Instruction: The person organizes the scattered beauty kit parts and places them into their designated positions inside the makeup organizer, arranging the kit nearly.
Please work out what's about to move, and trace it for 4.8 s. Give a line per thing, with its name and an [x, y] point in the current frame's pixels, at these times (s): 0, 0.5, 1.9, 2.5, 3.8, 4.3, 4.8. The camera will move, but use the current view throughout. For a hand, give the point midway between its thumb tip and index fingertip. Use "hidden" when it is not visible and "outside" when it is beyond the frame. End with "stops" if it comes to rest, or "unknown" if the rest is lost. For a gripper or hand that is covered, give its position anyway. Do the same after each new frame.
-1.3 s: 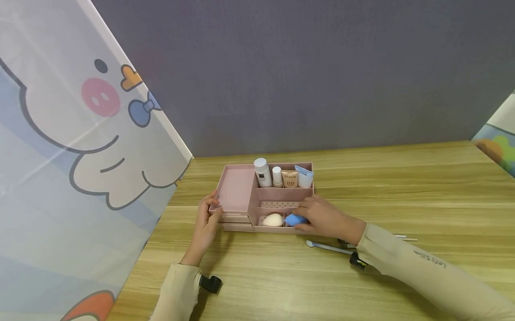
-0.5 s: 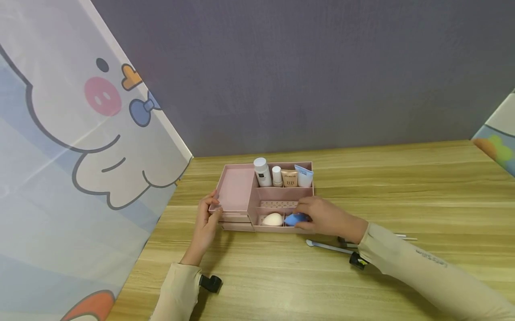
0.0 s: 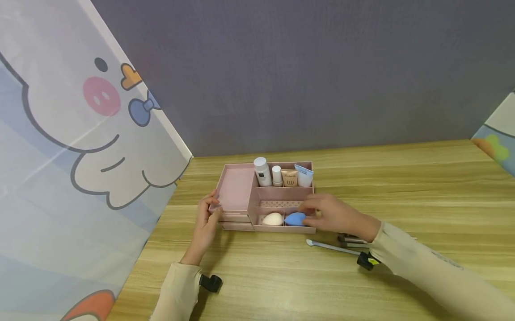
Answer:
small white and blue makeup brush: [387, 234] [387, 234] [387, 234] [372, 233] [368, 230] [358, 228] [344, 227]
right hand: [302, 222] [322, 217] [360, 235] [359, 236] [357, 234] [350, 225] [338, 223]

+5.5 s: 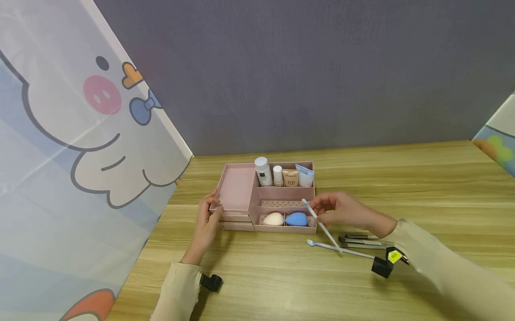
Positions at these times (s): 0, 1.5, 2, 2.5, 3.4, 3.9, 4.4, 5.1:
small white and blue makeup brush: [322, 226] [280, 214] [268, 205] [254, 199] [238, 182] [234, 178] [234, 180] [226, 188]
right hand: [316, 219] [277, 201] [265, 194] [253, 186] [237, 170] [234, 166] [232, 169] [230, 174]

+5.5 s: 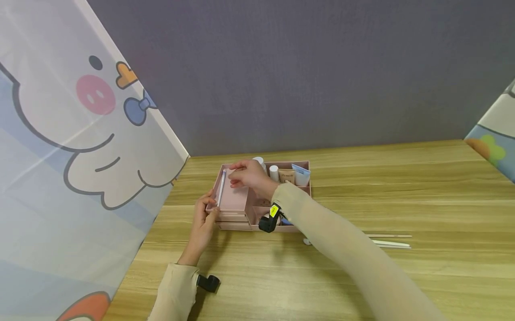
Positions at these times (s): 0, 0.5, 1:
right hand: [226, 174] [229, 178] [240, 185]

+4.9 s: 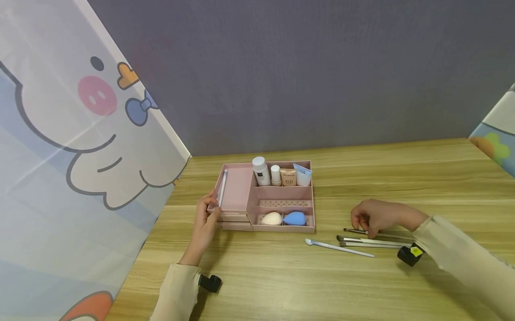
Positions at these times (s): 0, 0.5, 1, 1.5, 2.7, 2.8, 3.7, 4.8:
thin beige makeup brush with dark ferrule: [379, 235] [378, 234] [373, 232] [365, 227] [337, 222] [334, 221] [308, 220] [271, 213]
right hand: [368, 239] [369, 236] [373, 231] [358, 220] [339, 205] [338, 204] [310, 206] [272, 199]

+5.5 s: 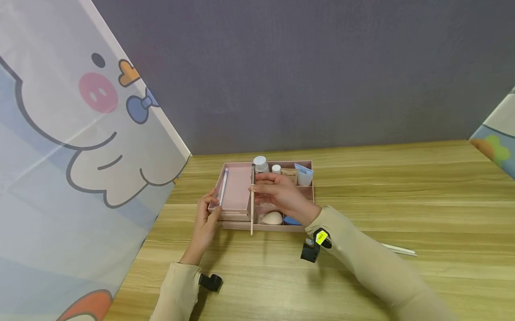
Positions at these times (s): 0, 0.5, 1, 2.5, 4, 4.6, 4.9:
thin beige makeup brush with dark ferrule: [253, 200] [242, 190] [238, 181] [227, 188] stops
right hand: [252, 185] [241, 175] [236, 167] [230, 173] [251, 195] [269, 213] [282, 218]

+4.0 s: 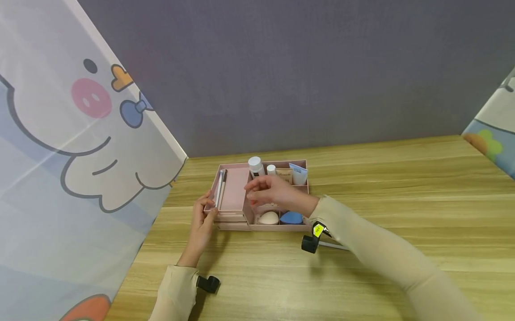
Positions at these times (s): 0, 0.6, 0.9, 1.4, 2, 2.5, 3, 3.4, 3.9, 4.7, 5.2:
white makeup brush with brown bristles: [386, 243] [386, 243] [386, 243] [386, 243] [386, 243] [386, 243] [369, 239] [371, 238] [371, 238] [371, 234] [363, 234]
right hand: [246, 195] [264, 213] [278, 217] [297, 222] [323, 224] [342, 231] [357, 239] [359, 240] [359, 240] [359, 235] [350, 228]

